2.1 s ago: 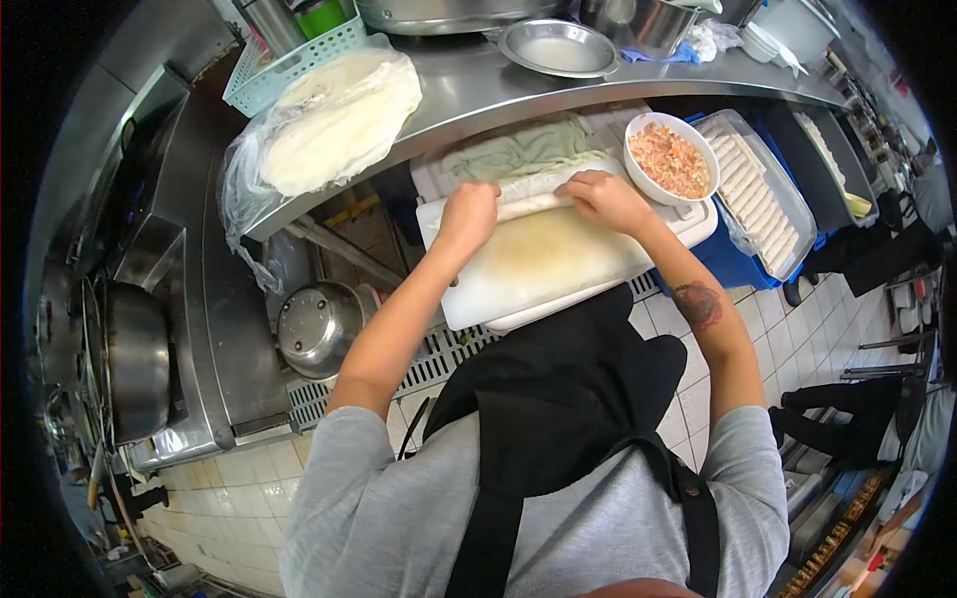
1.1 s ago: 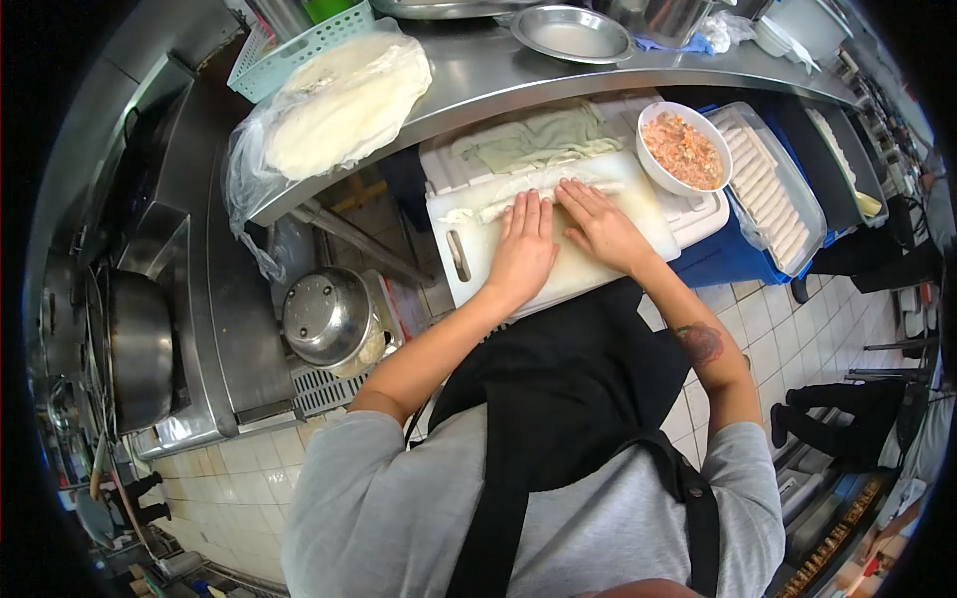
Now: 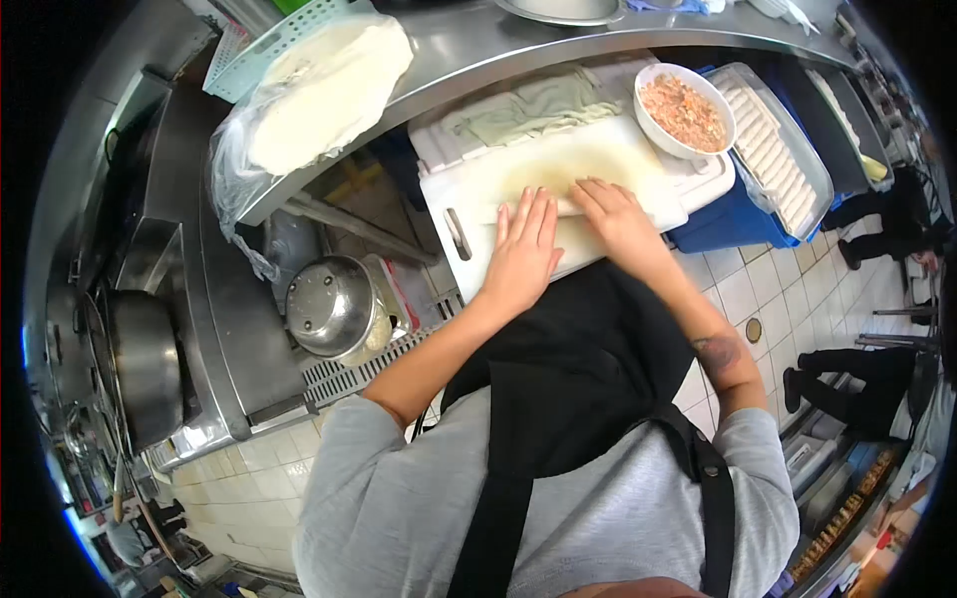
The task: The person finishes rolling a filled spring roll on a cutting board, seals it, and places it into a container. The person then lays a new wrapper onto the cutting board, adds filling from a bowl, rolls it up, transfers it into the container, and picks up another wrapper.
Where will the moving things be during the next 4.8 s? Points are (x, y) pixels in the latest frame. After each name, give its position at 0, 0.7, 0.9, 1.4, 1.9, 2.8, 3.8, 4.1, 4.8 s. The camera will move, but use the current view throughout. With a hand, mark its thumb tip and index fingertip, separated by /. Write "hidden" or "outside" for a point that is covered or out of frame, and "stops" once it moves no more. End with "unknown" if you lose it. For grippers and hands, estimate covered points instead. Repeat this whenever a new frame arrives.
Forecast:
filled spring roll: (565, 208) (561, 208) (558, 191) (554, 216) (585, 250) (635, 234) (646, 243) (606, 184) (628, 185)
left hand: (557, 252)/(551, 201) (562, 260)/(553, 197) (554, 225)/(548, 165) (571, 302)/(576, 271) (584, 206)/(586, 215) (665, 246)/(665, 238) (686, 268)/(664, 260) (513, 87)/(569, 101) (657, 198)/(640, 203)
right hand: (587, 229)/(574, 194) (562, 251)/(567, 194) (553, 214)/(559, 161) (581, 245)/(574, 204) (607, 293)/(617, 268) (665, 243)/(663, 227) (664, 239)/(666, 205) (645, 272)/(640, 198) (648, 167)/(648, 164)

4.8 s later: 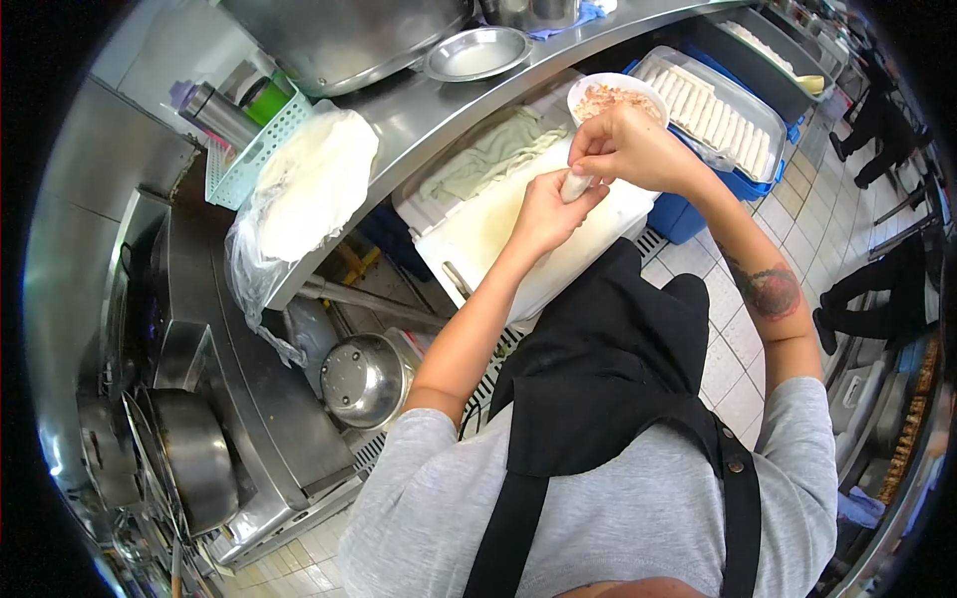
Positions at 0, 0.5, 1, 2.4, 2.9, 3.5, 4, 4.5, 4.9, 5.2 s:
filled spring roll: (574, 187) (572, 192) (582, 201) (713, 73) (675, 66) (686, 65) (680, 73) stops
left hand: (604, 189)/(594, 200) (602, 196)/(600, 195) (621, 208)/(611, 207) (600, 220)/(590, 187) (598, 224)/(587, 192) (601, 222)/(591, 189) (596, 216)/(587, 186) (576, 213)/(567, 183) (334, 210)/(327, 202) (329, 213)/(325, 205)
right hand: (580, 165)/(581, 163) (588, 183)/(583, 175) (598, 190)/(590, 183) (725, 83)/(723, 78) (689, 69)/(678, 64) (683, 65)/(681, 54) (707, 218)/(716, 205) (720, 283)/(727, 268) (728, 265)/(733, 251) (713, 268)/(716, 254)

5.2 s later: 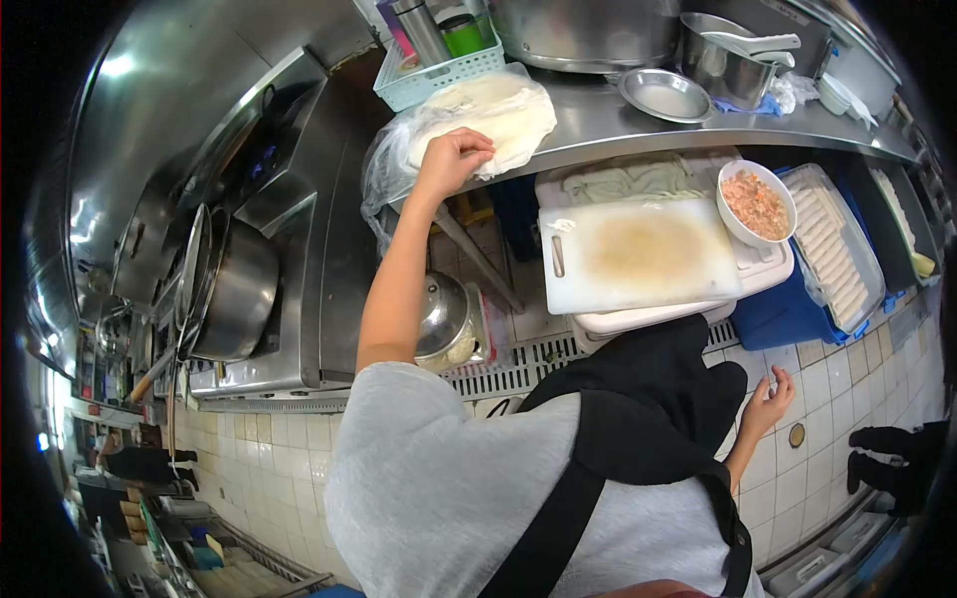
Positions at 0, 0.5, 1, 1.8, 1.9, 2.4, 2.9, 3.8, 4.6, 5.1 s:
thin round spring roll wrapper: (486, 129) (482, 134) (470, 140) (447, 102) (449, 92) (580, 229) (655, 268) (660, 260) stops
small green leaf strip: hidden hidden hidden hidden hidden (560, 282) (622, 234) (614, 227) (706, 235) (560, 229)
left hand: (489, 158)/(489, 149) (445, 169)/(438, 155) (431, 160)/(418, 150) (490, 118)/(479, 96) (497, 116)/(487, 93) (497, 119)/(482, 110) (580, 221)/(577, 209) (622, 288)/(611, 244) (621, 286)/(609, 240) (508, 254)/(517, 243)
right hand: (767, 378)/(776, 367) (599, 189)/(594, 166) (493, 126)/(502, 129) (463, 60)/(474, 58) (464, 49)/(475, 49) (508, 126)/(516, 117) (715, 262)/(718, 245) (620, 233)/(621, 229) (710, 244)/(713, 244) (563, 232)/(565, 227)

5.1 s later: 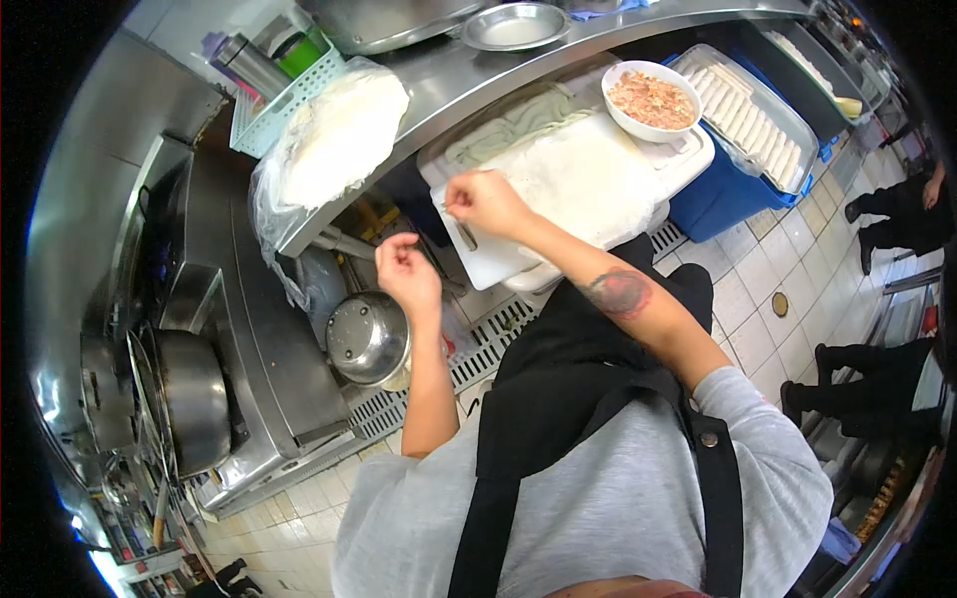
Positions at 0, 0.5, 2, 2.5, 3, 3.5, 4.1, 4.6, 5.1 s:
left hand: (409, 252)/(413, 238) (454, 245)/(454, 227) (584, 202)/(585, 161) (589, 198)/(587, 158) (587, 200)/(588, 160) (586, 197)/(562, 160) (589, 191)/(544, 162) (603, 192)/(586, 151) (606, 181)/(581, 143)
right hand: (456, 206)/(456, 200) (592, 224)/(593, 220) (812, 345)/(795, 338) (803, 333)/(786, 330) (802, 336)/(785, 335) (795, 332)/(779, 330) (785, 314)/(769, 313) (779, 317)/(766, 317) (749, 211)/(739, 209)

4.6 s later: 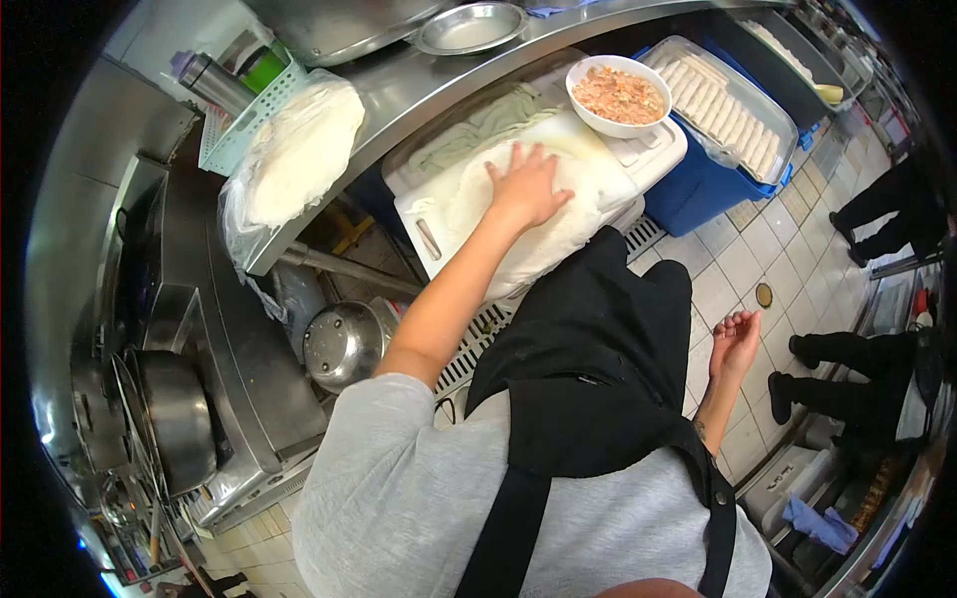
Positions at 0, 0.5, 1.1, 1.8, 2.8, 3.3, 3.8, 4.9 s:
left hand: (566, 199)/(547, 156) (569, 186)/(542, 148) (490, 215)/(482, 184) (491, 215)/(471, 178) (473, 271)/(467, 253) (472, 270)/(443, 232) (473, 270)/(445, 232) (473, 269)/(457, 236)
right hand: (760, 314)/(745, 315) (720, 208)/(710, 207) (469, 59)/(479, 51) (526, 187)/(552, 147) (449, 133)/(437, 111) (481, 253)/(459, 216) (474, 66)/(467, 42) (542, 173)/(570, 134)

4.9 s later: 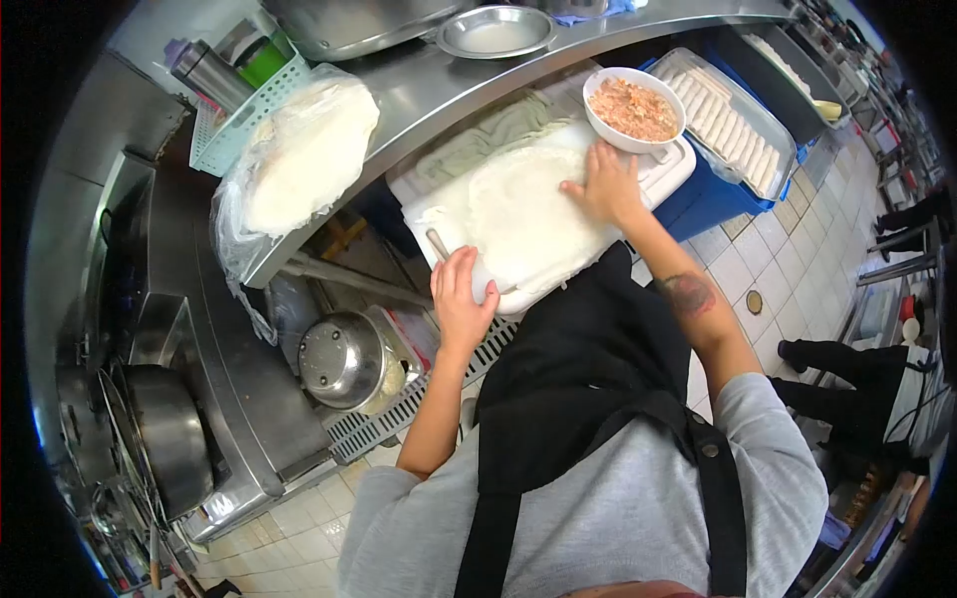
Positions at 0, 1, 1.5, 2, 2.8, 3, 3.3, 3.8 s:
handful of pink-orange filling: hidden hidden hidden hidden (635, 127) (634, 125) (635, 114) (605, 114)
right hand: (557, 186)/(586, 146) (634, 150)/(641, 142) (626, 155)/(632, 139) (634, 82)/(651, 92) (648, 143)/(645, 125) (636, 138)/(632, 120) (641, 130)/(631, 112) (611, 133)/(594, 122)

